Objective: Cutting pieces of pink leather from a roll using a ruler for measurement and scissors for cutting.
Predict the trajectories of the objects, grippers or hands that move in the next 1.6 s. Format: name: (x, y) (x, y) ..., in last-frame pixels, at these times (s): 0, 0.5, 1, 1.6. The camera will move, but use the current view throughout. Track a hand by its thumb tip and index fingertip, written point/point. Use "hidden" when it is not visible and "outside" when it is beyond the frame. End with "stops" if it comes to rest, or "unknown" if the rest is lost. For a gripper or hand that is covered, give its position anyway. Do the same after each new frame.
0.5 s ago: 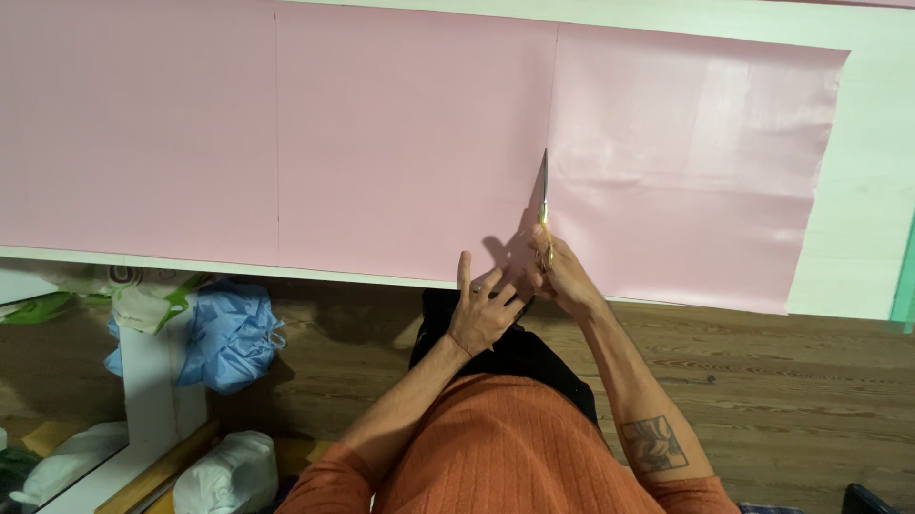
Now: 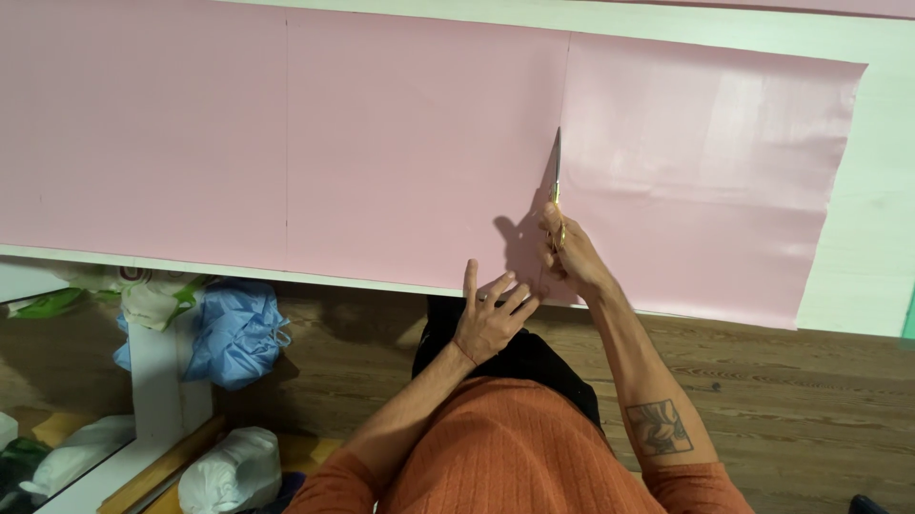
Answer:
gold-handled scissors: (556, 193) (559, 164) (564, 133) (569, 94)
right hand: (552, 204)/(539, 235) (557, 174)/(547, 209) (560, 141)/(553, 178) (564, 98)/(561, 142)

